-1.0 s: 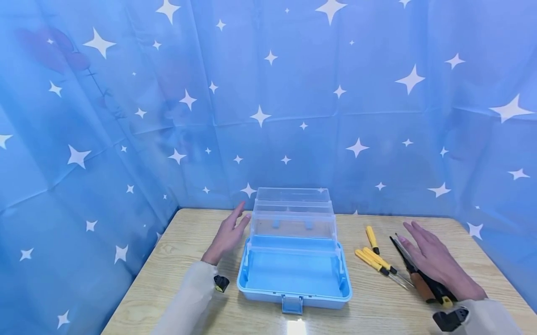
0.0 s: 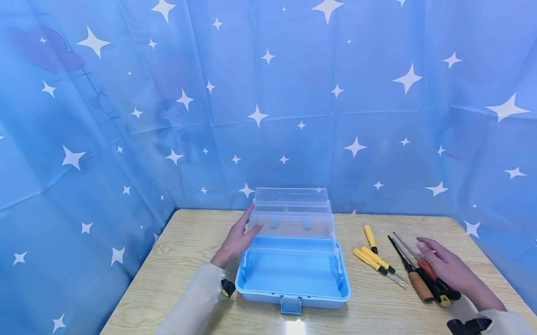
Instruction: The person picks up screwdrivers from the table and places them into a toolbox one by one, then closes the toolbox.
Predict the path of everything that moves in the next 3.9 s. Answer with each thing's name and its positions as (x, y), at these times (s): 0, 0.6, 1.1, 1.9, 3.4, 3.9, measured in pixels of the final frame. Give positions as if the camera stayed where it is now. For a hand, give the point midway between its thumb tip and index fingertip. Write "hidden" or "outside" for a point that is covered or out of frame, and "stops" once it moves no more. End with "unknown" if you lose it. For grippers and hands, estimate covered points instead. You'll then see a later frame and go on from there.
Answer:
red-handled screwdriver: (422, 263) (422, 263) (422, 263) (424, 261) (432, 257) (431, 251)
right hand: (426, 243) (434, 252) (432, 259) (432, 260) (442, 255) (439, 250)

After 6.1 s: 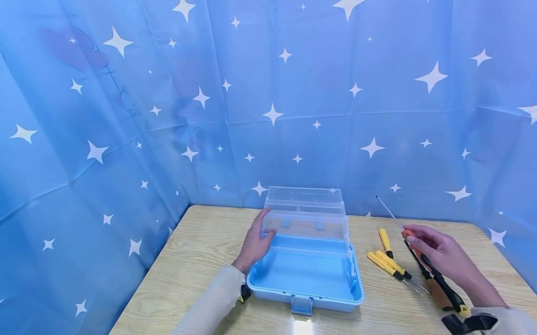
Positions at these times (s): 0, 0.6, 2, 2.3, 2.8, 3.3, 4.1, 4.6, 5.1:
red-handled screwdriver: (408, 234) (390, 231) (351, 238) (342, 240) (329, 247) (318, 260) (311, 276) stops
right hand: (414, 232) (395, 230) (356, 237) (347, 240) (334, 248) (324, 262) (315, 278) (314, 279) (312, 280)

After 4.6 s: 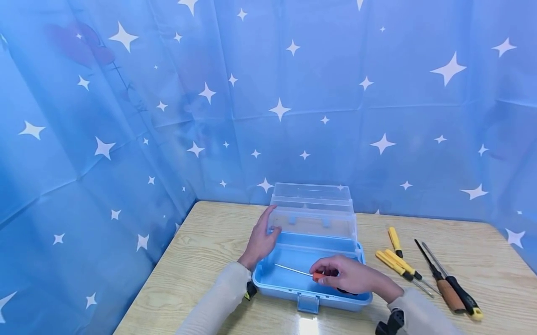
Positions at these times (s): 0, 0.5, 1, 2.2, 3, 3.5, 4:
red-handled screwdriver: (316, 276) (315, 277) (313, 277) (312, 281) (313, 283) (314, 285) (313, 288)

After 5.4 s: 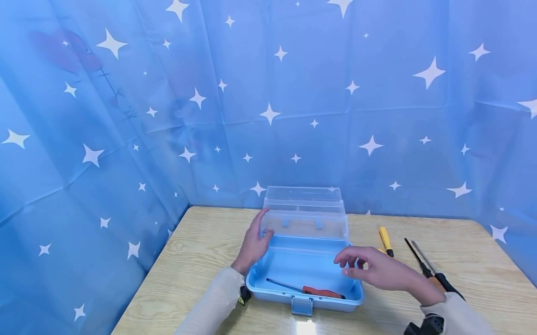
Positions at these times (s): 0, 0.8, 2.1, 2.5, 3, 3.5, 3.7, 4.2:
right hand: (348, 268) (385, 259) (430, 254) (441, 259) (452, 267) (449, 271) stops

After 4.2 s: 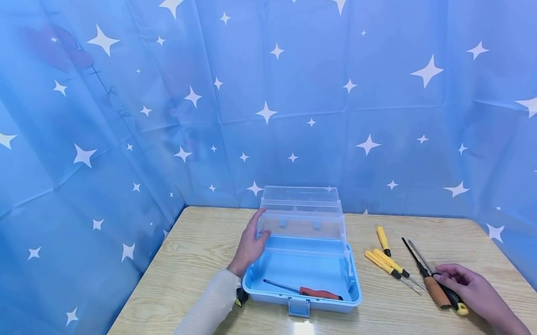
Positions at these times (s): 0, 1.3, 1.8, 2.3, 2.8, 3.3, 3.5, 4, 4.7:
black screwdriver with yellow end cap: (435, 274) (438, 274) (441, 274) (443, 273) (447, 272) (451, 271) (452, 269) (455, 263) (440, 254)
right hand: (443, 272) (443, 272) (448, 269) (452, 266) (457, 264) (454, 265) (456, 264) (456, 257) (441, 248)

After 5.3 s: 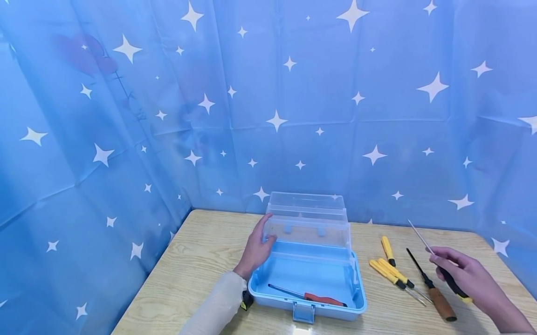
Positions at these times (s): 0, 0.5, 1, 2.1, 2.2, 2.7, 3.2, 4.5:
black screwdriver with yellow end cap: (436, 258) (428, 255) (421, 250) (398, 246) (395, 245) (380, 247) (366, 249) (335, 258)
right hand: (436, 253) (426, 250) (422, 246) (399, 242) (395, 243) (380, 248) (366, 249) (335, 259)

